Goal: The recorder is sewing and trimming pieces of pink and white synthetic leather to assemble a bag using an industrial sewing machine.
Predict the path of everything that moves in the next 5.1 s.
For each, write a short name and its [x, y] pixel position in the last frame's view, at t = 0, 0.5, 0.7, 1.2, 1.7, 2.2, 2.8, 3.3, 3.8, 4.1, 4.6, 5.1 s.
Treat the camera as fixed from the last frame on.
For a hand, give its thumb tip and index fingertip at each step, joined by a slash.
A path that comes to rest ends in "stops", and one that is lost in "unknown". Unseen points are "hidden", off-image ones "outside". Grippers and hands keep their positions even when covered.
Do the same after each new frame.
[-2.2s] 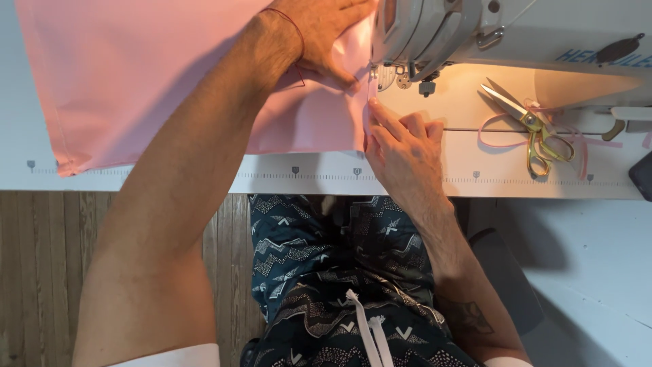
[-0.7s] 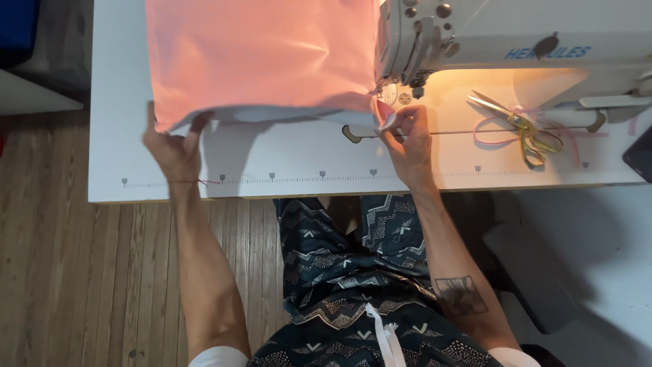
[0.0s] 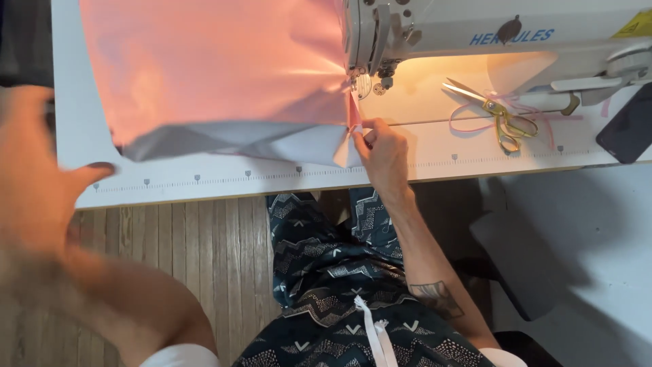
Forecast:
pink, white and black synthetic leather bag: [224, 69] [215, 88] [218, 87] [216, 82] [210, 80] [212, 83] [213, 96] [204, 106] [210, 100] [209, 98] [205, 97] [198, 91]
left hand: [107, 149]/[37, 94] [336, 149]/[342, 138] [340, 145]/[337, 138] [338, 147]/[337, 137] [343, 150]/[342, 131] [346, 121]/[348, 110] [343, 125]/[342, 95] [339, 125]/[338, 80] [341, 106]/[342, 69] [341, 97]/[336, 74] [340, 97]/[333, 74] [336, 96]/[327, 67]
right hand: [352, 134]/[359, 126] [360, 130]/[361, 132] [359, 137]/[361, 130] [354, 142]/[354, 118] [353, 155]/[356, 128] [350, 152]/[351, 134] [343, 155]/[353, 136] [340, 153]/[349, 130] [346, 143]/[352, 123] [346, 136]/[350, 112] [346, 131]/[348, 102] [343, 130]/[349, 103]

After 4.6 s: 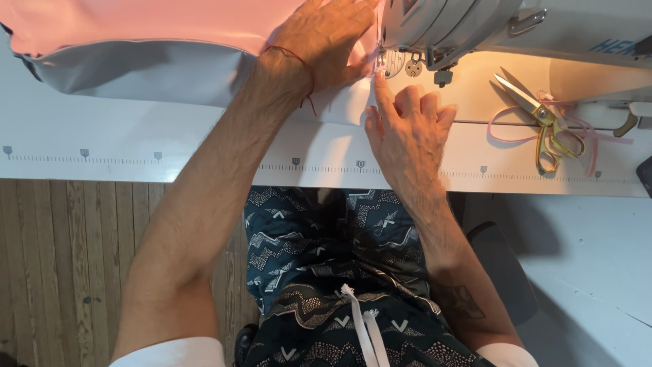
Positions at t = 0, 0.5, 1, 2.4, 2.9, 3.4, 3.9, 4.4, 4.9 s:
pink, white and black synthetic leather bag: [178, 39] [168, 29] [245, 3] [197, 46] [197, 72] [186, 63] [188, 59] [190, 54] [189, 42]
left hand: [366, 63]/[361, 28] [364, 63]/[360, 20] [156, 80]/[103, 34] [363, 107]/[371, 84] [372, 120]/[381, 75] [377, 113]/[387, 53] [376, 105]/[388, 43] [374, 97]/[384, 35] [379, 81]/[387, 18]
right hand: [369, 112]/[379, 75] [366, 111]/[382, 77] [386, 121]/[403, 105] [394, 166]/[400, 118] [396, 160]/[403, 109] [395, 144]/[402, 97] [395, 149]/[401, 104] [392, 138]/[400, 98] [387, 115]/[401, 81]

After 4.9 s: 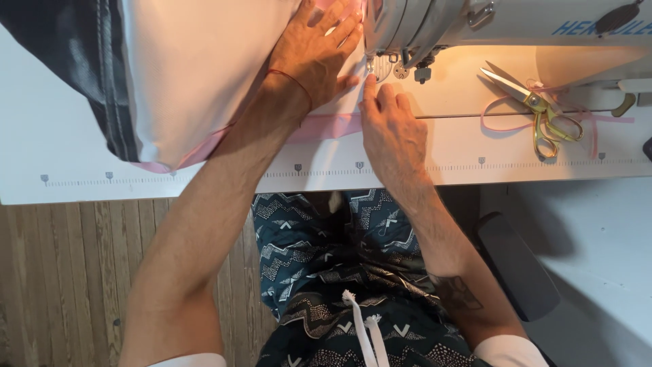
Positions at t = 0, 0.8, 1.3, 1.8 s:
pink, white and black synthetic leather bag: [178, 61] [230, 43] [252, 47] [174, 113]
left hand: [357, 79]/[356, 21] [203, 119]/[163, 101] outside [359, 272]/[358, 314]
right hand: [363, 110]/[372, 76] [382, 117]/[391, 107] [383, 115]/[385, 106] [379, 100]/[391, 98]

